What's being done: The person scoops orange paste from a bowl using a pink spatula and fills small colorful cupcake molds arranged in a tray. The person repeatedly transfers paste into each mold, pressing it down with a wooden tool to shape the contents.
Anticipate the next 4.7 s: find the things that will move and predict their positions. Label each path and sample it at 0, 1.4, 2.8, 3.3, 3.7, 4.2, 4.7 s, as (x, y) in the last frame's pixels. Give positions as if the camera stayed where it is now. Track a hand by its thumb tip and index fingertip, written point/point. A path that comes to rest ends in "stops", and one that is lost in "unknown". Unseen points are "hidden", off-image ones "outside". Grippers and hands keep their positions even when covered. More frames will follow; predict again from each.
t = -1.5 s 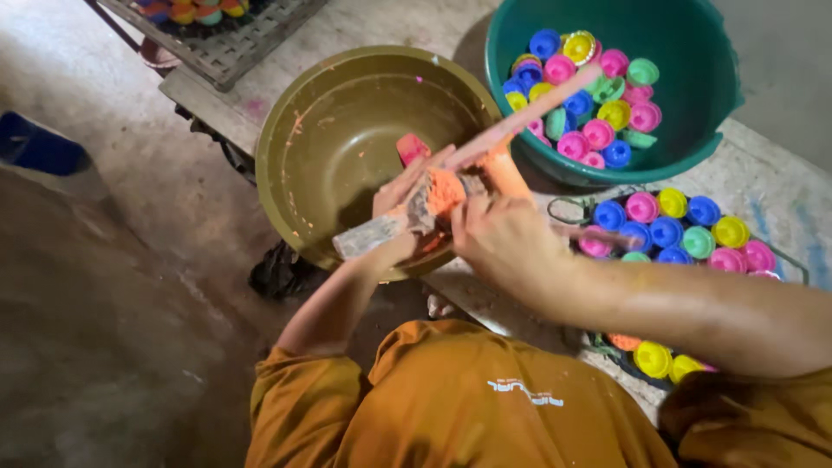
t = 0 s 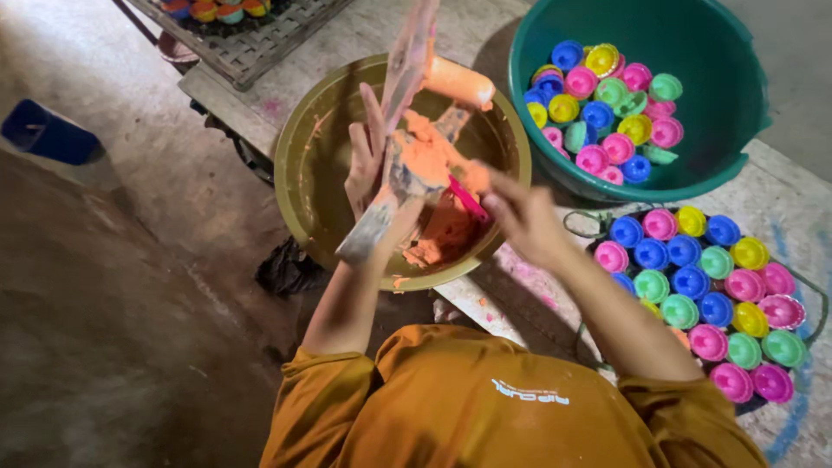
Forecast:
wooden dough press with brass nozzle: (411, 153) (666, 350) outside outside outside (813, 389) (767, 358)
flat wooden stick: (478, 179) (453, 151) stops
round woven tray of colorful molds: (702, 302) (702, 302) (744, 334) (767, 361) (771, 363) (798, 346) (798, 346)
left hand: (417, 161)/(371, 97) (646, 373)/(634, 345) (637, 286)/(645, 271) (684, 273)/(698, 265) (719, 264)/(729, 257) (811, 288)/outside (732, 264)/(757, 262)
right hand: (487, 201)/(478, 169) (810, 449)/outside outside outside outside outside/(769, 442) (819, 412)/(759, 415)

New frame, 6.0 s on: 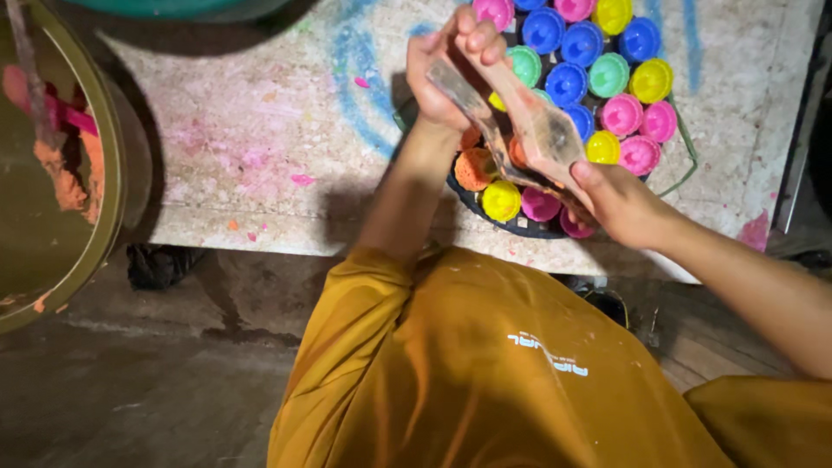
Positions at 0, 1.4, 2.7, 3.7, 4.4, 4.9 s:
wooden dough press with brass nozzle: (524, 140) (577, 158) (570, 150) (574, 137) (476, 365) (379, 448)
left hand: (429, 33)/(459, 31) (489, 44)/(526, 59) (496, 50)/(503, 70) (494, 171)/(512, 138) (505, 335)/(549, 296) (332, 454)/(356, 398)
right hand: (574, 168)/(561, 211) (626, 175)/(601, 227) (612, 167)/(610, 211) (624, 172)/(605, 197) (545, 365)/(580, 306) outside/(492, 402)

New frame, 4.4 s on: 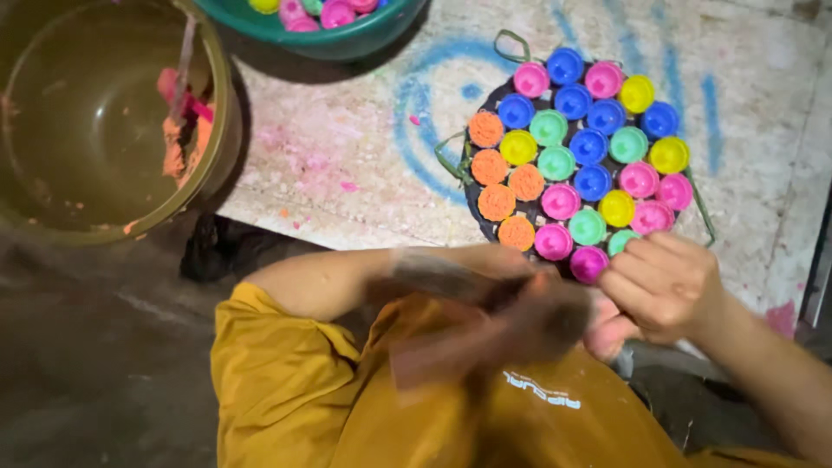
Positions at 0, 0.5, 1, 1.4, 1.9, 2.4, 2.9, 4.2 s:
wooden dough press with brass nozzle: (514, 319) (420, 374) (237, 211) (26, 253) (78, 273) (173, 270) (183, 261) (57, 211)
flat wooden stick: (183, 75) (183, 75) (183, 75) (183, 75) (254, 101) (293, 177) (322, 170) (276, 151)
left hand: (542, 296)/(587, 260) (381, 367)/(406, 331) (221, 261)/(259, 238) (92, 260)/(86, 241) (145, 257)/(150, 238) (182, 269)/(183, 255) (184, 264)/(183, 251) (99, 232)/(9, 179)
right hand: (574, 327)/(610, 280) (511, 391)/(521, 357) (271, 120)/(243, 112) (236, 146)/(218, 141) (207, 129)/(199, 112) (259, 196)/(245, 177) (255, 197)/(251, 193) (237, 165)/(210, 148)

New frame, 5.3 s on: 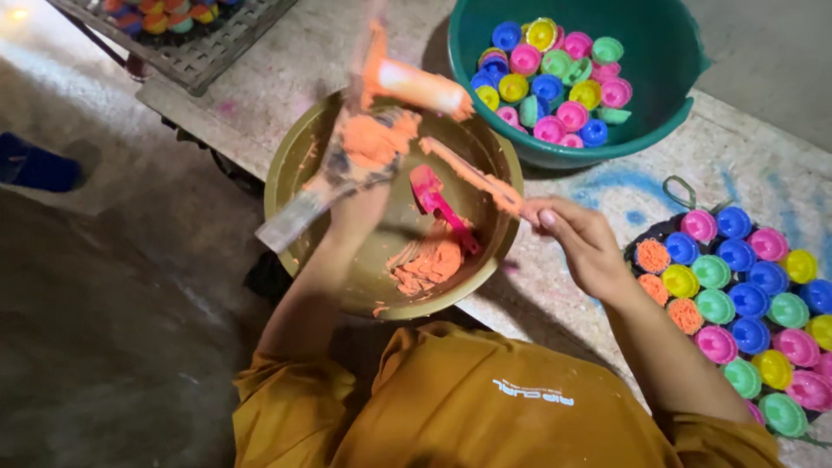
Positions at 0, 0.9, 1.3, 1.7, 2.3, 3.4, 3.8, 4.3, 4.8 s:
wooden dough press with brass nozzle: (364, 133) (400, 134) (447, 209) (445, 200) (440, 204) (391, 156) (406, 146) (474, 212) (642, 367)
flat wooden stick: (491, 185) (466, 224) (571, 235) (603, 234) (610, 223) (447, 214) (450, 199) (427, 224) (407, 245)
left hand: (405, 148)/(405, 124) (400, 126)/(377, 82) (459, 231)/(454, 184) (440, 222)/(438, 161) (456, 227)/(452, 177) (413, 163)/(383, 116) (421, 157)/(385, 108) (449, 265)/(469, 255) (603, 364)/(608, 338)
right hand: (539, 212)/(520, 210) (506, 245)/(490, 225) (502, 247)/(496, 230) (515, 240)/(510, 228) (529, 242)/(516, 219) (485, 245)/(472, 208) (485, 228)/(477, 198) (598, 236)/(567, 163) (766, 433)/(761, 420)

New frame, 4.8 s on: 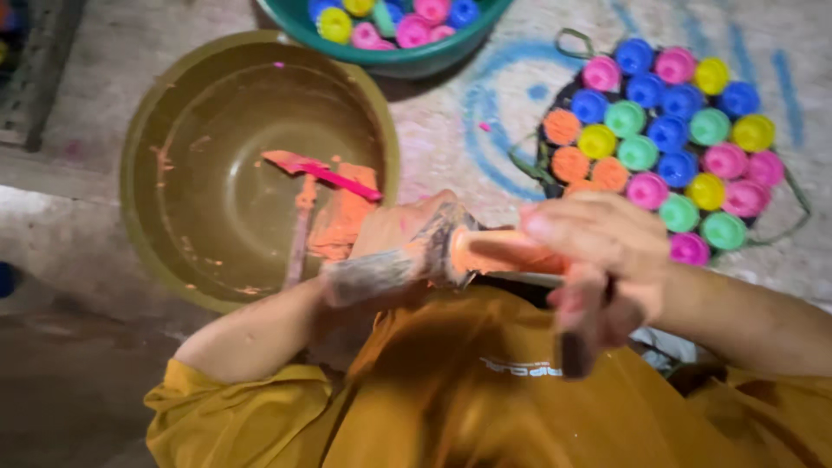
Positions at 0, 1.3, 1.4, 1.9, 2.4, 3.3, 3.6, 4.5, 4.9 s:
wooden dough press with brass nozzle: (474, 254) (710, 179) (705, 174) (690, 157) (695, 151) (707, 161) (744, 156) (683, 134) (674, 133)
left hand: (462, 261)/(459, 234) (654, 102)/(675, 85) (642, 98)/(661, 88) (629, 85)/(647, 85) (638, 75)/(660, 76) (638, 103)/(664, 124) (625, 191)/(652, 160) (612, 69)/(621, 78) (610, 70)/(619, 79)
right hand: (566, 274)/(559, 263) (786, 205)/(742, 237) (770, 203)/(723, 234) (746, 185)/(719, 225) (751, 179)/(727, 222) (776, 188)/(734, 214) (804, 191)/(747, 208) (728, 146)/(733, 188) (721, 145)/(726, 188)

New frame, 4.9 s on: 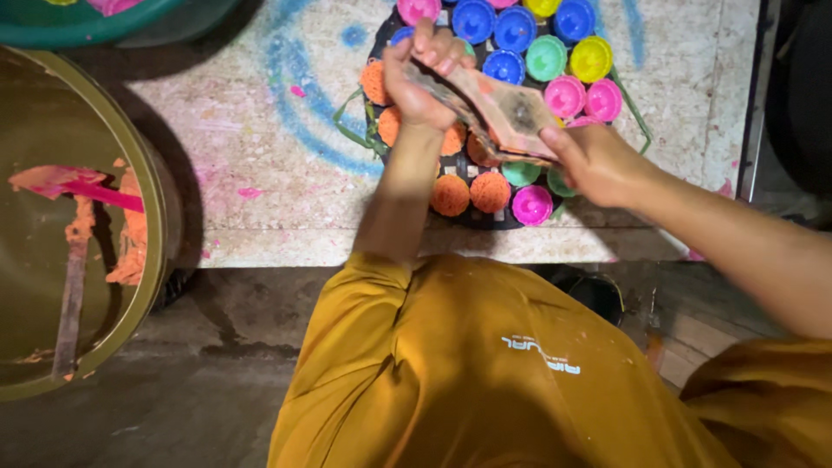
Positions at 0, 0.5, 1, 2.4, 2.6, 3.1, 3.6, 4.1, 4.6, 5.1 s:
wooden dough press with brass nozzle: (497, 117) (504, 107) (519, 91) outside outside outside (1, 354) outside outside outside
left hand: (405, 40)/(419, 51) (413, 24)/(424, 38) (425, 9)/(438, 24) outside/(343, 464) outside outside (31, 422)/(46, 393) outside/(3, 377) outside outside
right hand: (549, 128)/(566, 173) (552, 119)/(567, 162) (566, 108)/(576, 135) outside/(382, 456) outside (108, 336)/(79, 319) outside outside (192, 192)/(161, 176) (61, 316)/(20, 307)

